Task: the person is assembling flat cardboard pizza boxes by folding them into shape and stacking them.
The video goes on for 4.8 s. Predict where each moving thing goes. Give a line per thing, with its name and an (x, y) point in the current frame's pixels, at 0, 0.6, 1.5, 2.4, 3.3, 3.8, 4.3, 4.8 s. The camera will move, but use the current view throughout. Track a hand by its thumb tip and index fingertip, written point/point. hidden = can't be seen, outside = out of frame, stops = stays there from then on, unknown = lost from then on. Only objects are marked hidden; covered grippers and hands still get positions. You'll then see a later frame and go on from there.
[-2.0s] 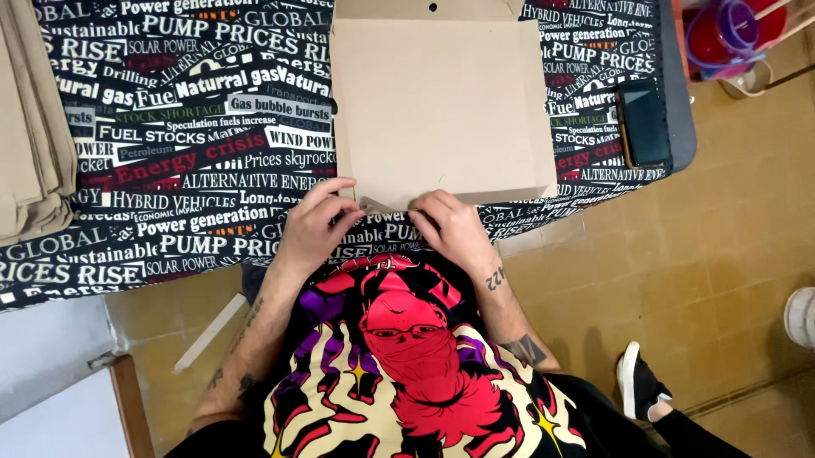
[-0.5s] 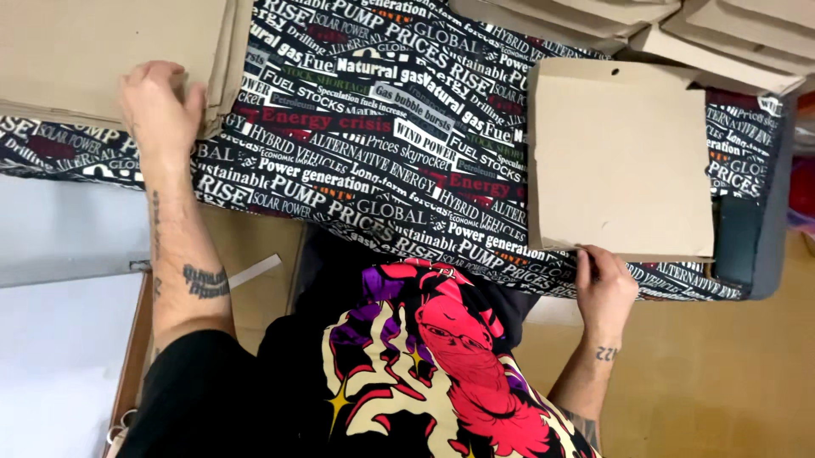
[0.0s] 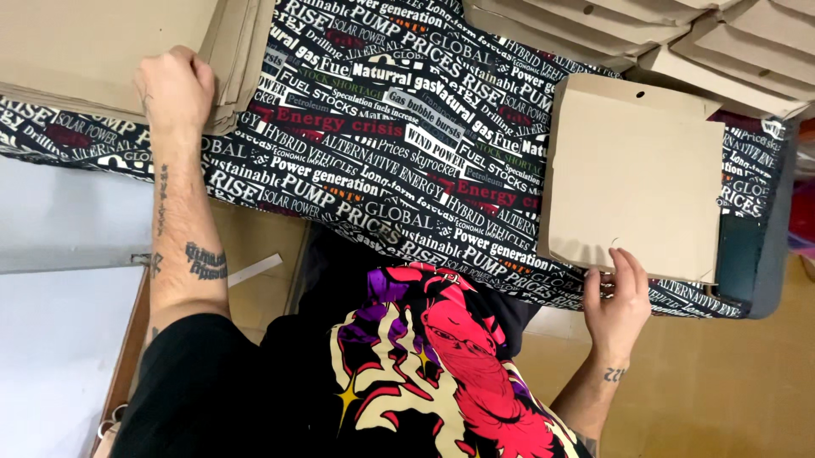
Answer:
cardboard pizza box half with thumb notch: (633, 178) (639, 179) (639, 179) (639, 179) (639, 176) (640, 181) (651, 190) (649, 188)
plain cardboard pizza box half: (108, 48) (415, 128) (402, 145) (395, 136) (393, 120) (401, 114) (414, 105) (426, 103)
left hand: (192, 60)/(192, 70) (394, 250)/(394, 244) (358, 269)/(365, 261) (400, 259)/(388, 242) (365, 205)/(359, 172) (318, 185)/(287, 151) (325, 177)/(293, 141) (329, 169)/(331, 153)
right hand: (599, 269)/(611, 252) (535, 201)/(556, 173) (556, 176)/(537, 155) (499, 195)/(527, 168) (656, 275)/(632, 290) (664, 282)/(651, 291) (700, 271)/(690, 265) (701, 264)/(688, 256)

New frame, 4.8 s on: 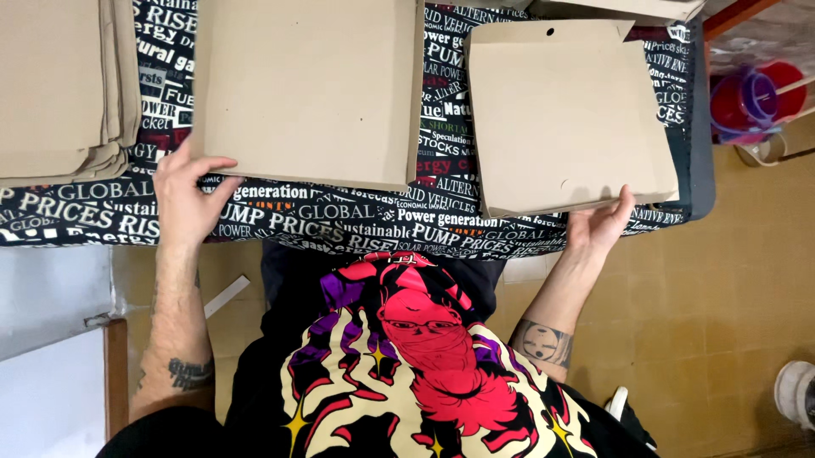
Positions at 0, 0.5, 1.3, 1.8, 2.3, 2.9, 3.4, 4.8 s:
cardboard pizza box half with thumb notch: (569, 118) (616, 113) (627, 112) (595, 114) (584, 116) (508, 110) (432, 122) (434, 110)
plain cardboard pizza box half: (309, 87) (321, 98) (371, 120) (388, 116) (387, 118) (406, 117) hidden hidden
left hand: (239, 181)/(234, 164) (241, 200)/(244, 197) (279, 224)/(282, 214) (319, 221)/(317, 201) (306, 204)/(302, 194) (343, 203)/(330, 204) (356, 217)/(341, 203) (347, 210)/(330, 168)
right hand: (627, 181)/(617, 175) (651, 197)/(673, 199) (607, 181)/(673, 182) (559, 188)/(613, 174) (541, 186)/(597, 167) (487, 189)/(533, 151) (405, 218)/(389, 181) (426, 205)/(443, 169)

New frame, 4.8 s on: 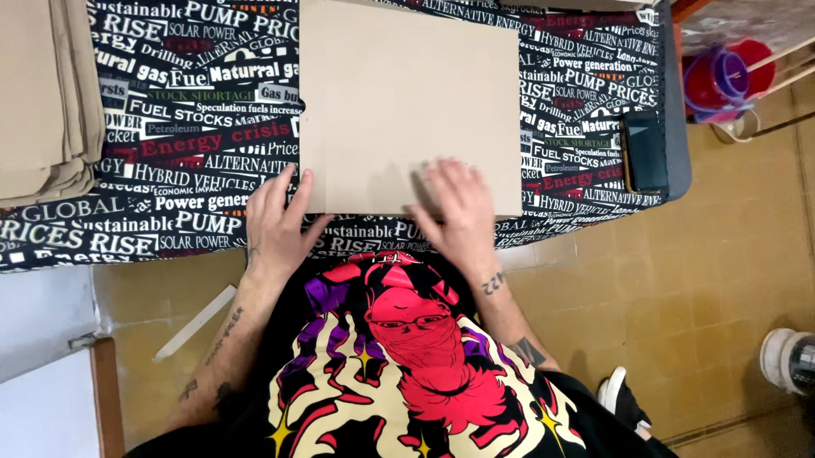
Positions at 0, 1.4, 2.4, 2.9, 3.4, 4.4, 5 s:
cardboard pizza box half with thumb notch: (410, 108) (424, 116) (444, 152) (693, 36) outside outside outside
left hand: (329, 213)/(308, 173) (348, 62)/(312, 41) (362, 233)/(369, 193) (476, 93)/(493, 65) outside (314, 103)/(281, 45) (138, 159)/(72, 130)
right hand: (408, 204)/(423, 167) (507, 171)/(509, 156) (509, 228)/(522, 204) (651, 223)/(692, 180) (796, 2)/outside outside outside

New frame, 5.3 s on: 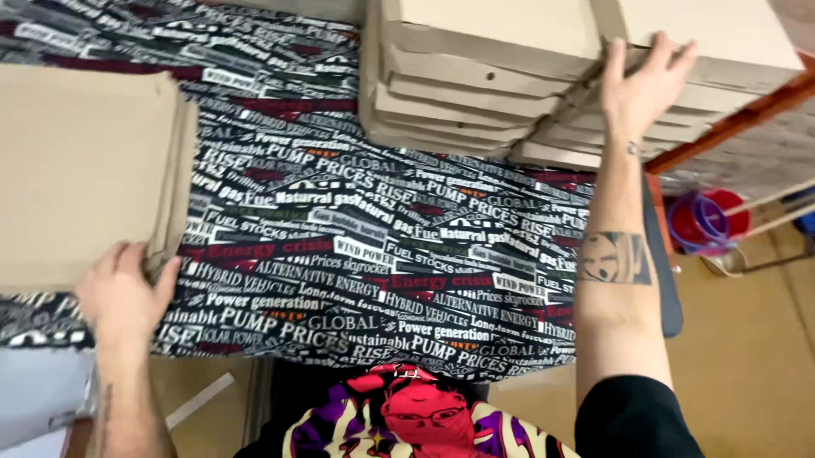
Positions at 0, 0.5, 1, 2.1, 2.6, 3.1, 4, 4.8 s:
cardboard pizza box half with thumb notch: (700, 36) (602, 43) (602, 43) hidden hidden hidden hidden hidden
cardboard pizza box half with punched holes: (79, 178) (2, 197) (9, 202) (379, 240) (379, 242) (381, 243) (424, 273) (488, 258)
left hand: (175, 259)/(143, 243) (136, 237)/(124, 236) (144, 240)/(141, 239) (418, 370)/(430, 350) (429, 372)/(429, 354) (433, 367)/(428, 358) (428, 397)/(419, 390) (395, 330)/(395, 327)
right hand: (620, 41)/(658, 32) (559, 145)/(581, 127) (460, 256)/(468, 237) (505, 191)/(485, 186) (498, 199)/(477, 191) (507, 204)/(483, 191) (554, 287)/(547, 274) (471, 336)/(466, 328)

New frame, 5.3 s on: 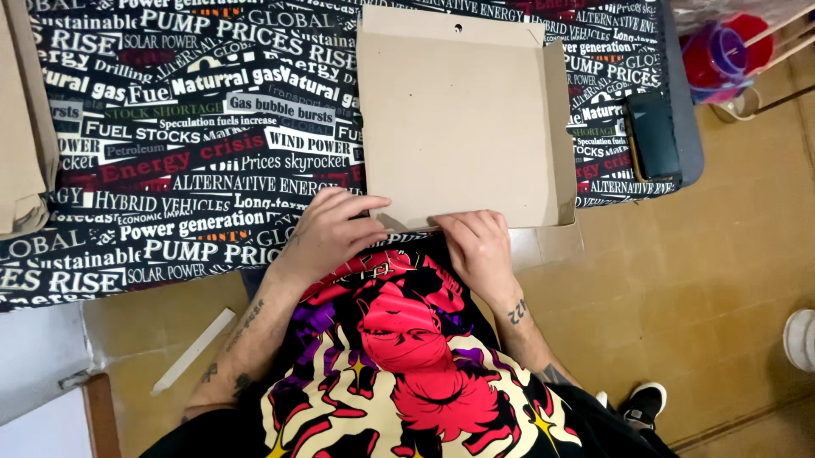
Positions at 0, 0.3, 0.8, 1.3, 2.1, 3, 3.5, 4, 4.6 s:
cardboard pizza box half with punched holes: (465, 121) (463, 125) (468, 124) (398, 133) (383, 137) (502, 101) stops
plain cardboard pizza box half: (15, 121) (15, 121) (15, 121) (15, 121) (15, 121) outside (122, 170) (147, 165) (140, 165)
left hand: (388, 233)/(381, 231) (388, 232)/(386, 222) (395, 246)/(389, 218) (273, 201)/(269, 194) (219, 187)/(198, 156) (56, 176)/(65, 169) (268, 257)/(272, 247) (279, 259)/(283, 248) (279, 254)/(281, 253)
right hand: (446, 227)/(435, 221) (439, 233)/(426, 230) (434, 237)/(423, 231) (548, 165)/(559, 145) (514, 136)/(514, 145) (553, 145)/(565, 132) (359, 75)/(371, 55) (378, 74)/(374, 60) (366, 67)/(364, 58)

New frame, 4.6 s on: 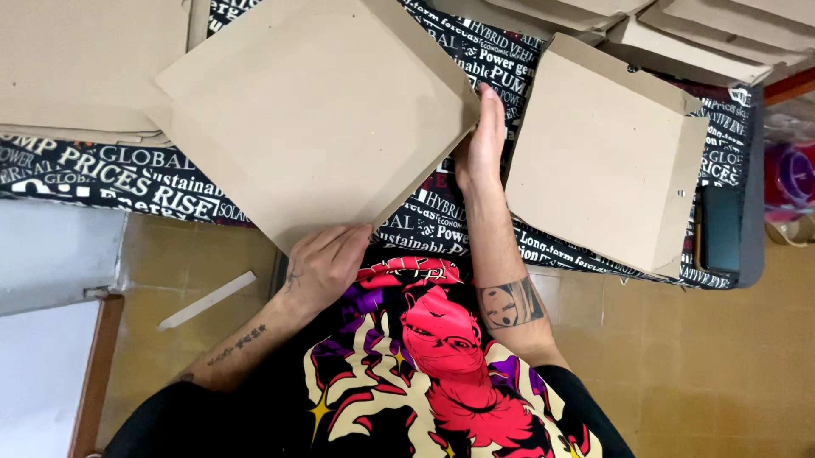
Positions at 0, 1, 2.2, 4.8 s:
cardboard pizza box half with punched holes: (607, 155) (607, 155) (601, 156) (456, 179)
plain cardboard pizza box half: (318, 117) (327, 105) (292, 74) (715, 187)
left hand: (365, 231)/(367, 231) (242, 145)/(227, 157) (167, 117)/(107, 105) unknown
right hand: (489, 91)/(482, 83) (402, 198)/(396, 191) (668, 248)/(680, 249) (721, 294)/(728, 252)

